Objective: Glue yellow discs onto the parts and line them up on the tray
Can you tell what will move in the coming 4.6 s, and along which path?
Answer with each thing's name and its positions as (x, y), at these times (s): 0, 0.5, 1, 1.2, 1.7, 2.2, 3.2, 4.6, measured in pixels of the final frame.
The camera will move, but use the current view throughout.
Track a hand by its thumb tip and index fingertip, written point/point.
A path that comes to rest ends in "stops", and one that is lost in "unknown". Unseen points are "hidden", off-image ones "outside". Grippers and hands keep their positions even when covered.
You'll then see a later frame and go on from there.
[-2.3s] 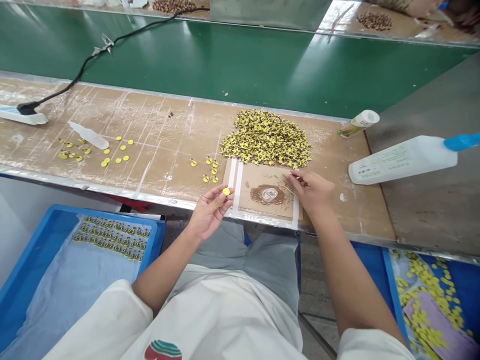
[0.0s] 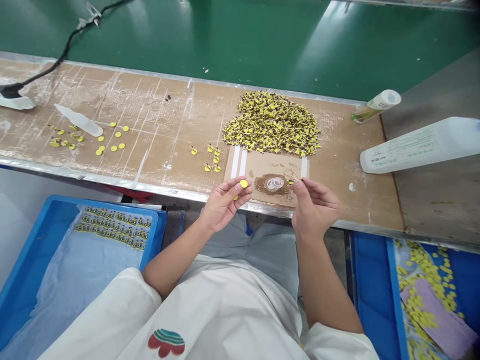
yellow disc: (244, 184) (248, 190) (248, 190) (248, 191) (241, 189) (235, 189) (225, 184) (214, 177)
small yellow and brown part: (289, 183) (256, 190) (252, 189) (252, 189) (244, 189) (238, 187) (226, 182) (214, 173)
left hand: (242, 186)/(245, 179) (246, 193)/(249, 184) (245, 193)/(247, 185) (244, 193)/(246, 186) (241, 193)/(241, 186) (236, 195)/(236, 186) (217, 192)/(218, 185) (188, 192)/(202, 190)
right hand: (293, 184)/(300, 179) (261, 193)/(268, 187) (257, 196)/(264, 189) (256, 198)/(262, 190) (248, 197)/(252, 190) (241, 195)/(245, 189) (227, 187)/(234, 181) (199, 217)/(196, 212)

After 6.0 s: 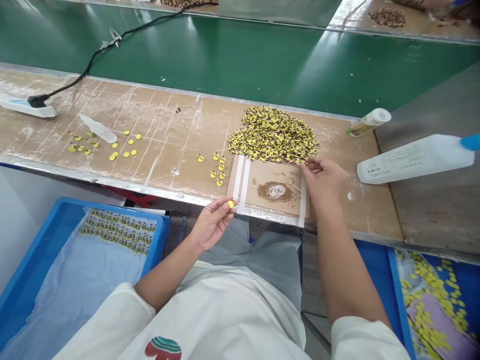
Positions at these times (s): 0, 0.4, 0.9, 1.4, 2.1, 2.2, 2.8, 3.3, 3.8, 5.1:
yellow disc: (231, 204) (231, 204) (231, 200) (237, 198) (239, 197) (239, 196) (239, 196) (241, 196) (250, 202) (241, 200)
small yellow and brown part: hidden (308, 162) (309, 162) (295, 184) (284, 189) (283, 189) (284, 189) (297, 189) (256, 201) (244, 199)
left hand: (229, 205)/(231, 198) (232, 208)/(232, 198) (231, 205)/(231, 197) (238, 203)/(238, 194) (240, 201)/(240, 192) (239, 201)/(239, 192) (238, 200)/(239, 192) (241, 201)/(242, 192) (250, 206)/(252, 197) (242, 207)/(241, 198)
right hand: (299, 166)/(306, 160) (303, 168)/(304, 161) (312, 166)/(314, 163) (299, 187)/(305, 183) (288, 191)/(292, 188) (287, 191)/(291, 188) (289, 191)/(291, 189) (300, 191)/(305, 189) (262, 203)/(268, 199) (247, 206)/(252, 203)

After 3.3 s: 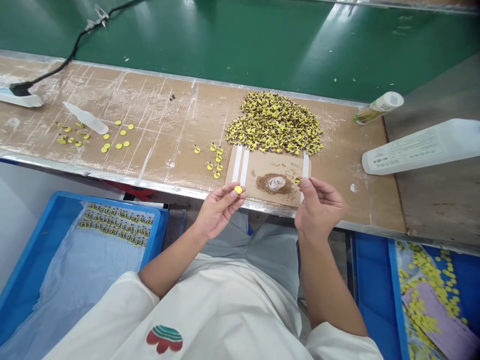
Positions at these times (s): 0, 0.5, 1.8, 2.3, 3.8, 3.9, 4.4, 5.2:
yellow disc: (239, 189) (248, 194) (238, 193) (217, 193) (189, 166) stops
small yellow and brown part: (297, 181) (254, 193) (241, 192) (218, 192) (187, 162) stops
yellow disc: hidden hidden hidden hidden (154, 200) (155, 200) (182, 201) (216, 207)
left hand: (238, 194)/(238, 185) (246, 199)/(249, 189) (238, 200)/(237, 191) (214, 200)/(213, 190) (145, 193)/(151, 185) (145, 193)/(152, 184) (170, 202)/(181, 190) (217, 213)/(218, 200)
right hand: (300, 182)/(305, 180) (259, 196)/(265, 192) (244, 199)/(249, 196) (218, 198)/(224, 194) (181, 178)/(184, 165) (174, 194)/(173, 181) (185, 199)/(196, 190) (234, 206)/(242, 191)

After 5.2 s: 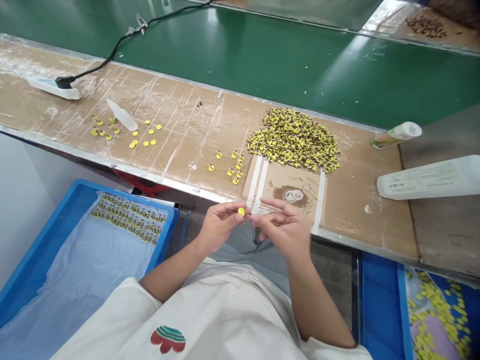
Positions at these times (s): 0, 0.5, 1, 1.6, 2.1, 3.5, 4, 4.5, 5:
yellow disc: (241, 211) (244, 205) (250, 204) (253, 202) (263, 195) (263, 196) (275, 205) stops
small yellow and brown part: hidden hidden (315, 168) (326, 170) (308, 192) (310, 195) (286, 207) (279, 207) (278, 205)
left hand: (243, 217)/(244, 205) (243, 207)/(244, 199) (249, 206)/(248, 200) (252, 205)/(252, 197) (264, 198)/(262, 190) (264, 199)/(263, 191) (272, 206)/(276, 200) stops
right hand: (260, 212)/(266, 198) (311, 170)/(317, 168) (318, 172)/(319, 170) (327, 171)/(328, 168) (310, 196)/(314, 192) (318, 197)/(322, 194) (291, 210)/(300, 204) (285, 212)/(295, 205) (282, 212)/(289, 205)

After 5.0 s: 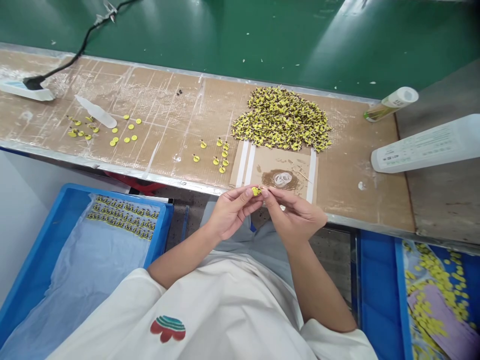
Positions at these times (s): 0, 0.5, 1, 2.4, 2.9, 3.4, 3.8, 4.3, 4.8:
yellow disc: (256, 191) (253, 192) (249, 190) (247, 198) (243, 194) (236, 195) (232, 190) (229, 187) (218, 177)
small yellow and brown part: (260, 190) (257, 191) (251, 189) (252, 197) (246, 193) (239, 196) (235, 190) (231, 186) (220, 177)
left hand: (253, 191)/(257, 187) (251, 191)/(255, 187) (246, 191)/(250, 187) (249, 206)/(246, 192) (243, 203)/(241, 192) (239, 204)/(237, 190) (233, 198)/(230, 185) (230, 194)/(228, 185) (219, 185)/(218, 175)
right hand: (265, 197)/(272, 189) (262, 199)/(268, 190) (257, 196)/(260, 190) (257, 202)/(265, 196) (250, 197)/(257, 191) (244, 194)/(250, 190) (239, 191)/(245, 187) (234, 186)/(241, 183) (224, 177)/(229, 174)

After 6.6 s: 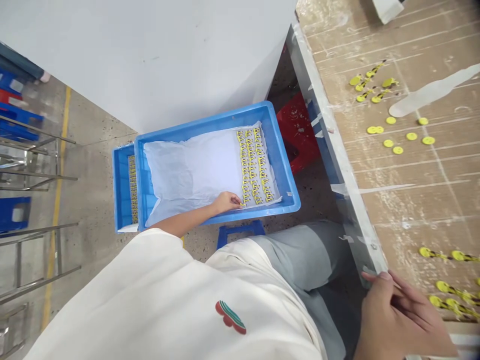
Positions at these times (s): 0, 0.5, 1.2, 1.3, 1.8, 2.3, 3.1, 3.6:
yellow disc: (437, 301) (437, 301) (437, 301) (437, 301) (437, 301) (437, 301) (471, 311) (306, 244)
small yellow and brown part: (449, 305) (449, 305) (449, 305) (449, 305) (449, 305) (449, 305) outside (303, 247)
yellow disc with brown part attached: (452, 304) (452, 304) (452, 304) (452, 304) (452, 304) (452, 304) outside (316, 239)
left hand: (243, 209)/(241, 205) (245, 208)/(243, 204) (245, 206)/(243, 201) (244, 203)/(243, 200) (244, 207)/(244, 205) (246, 205)/(246, 207) (444, 312)/(450, 298) (311, 243)/(312, 232)

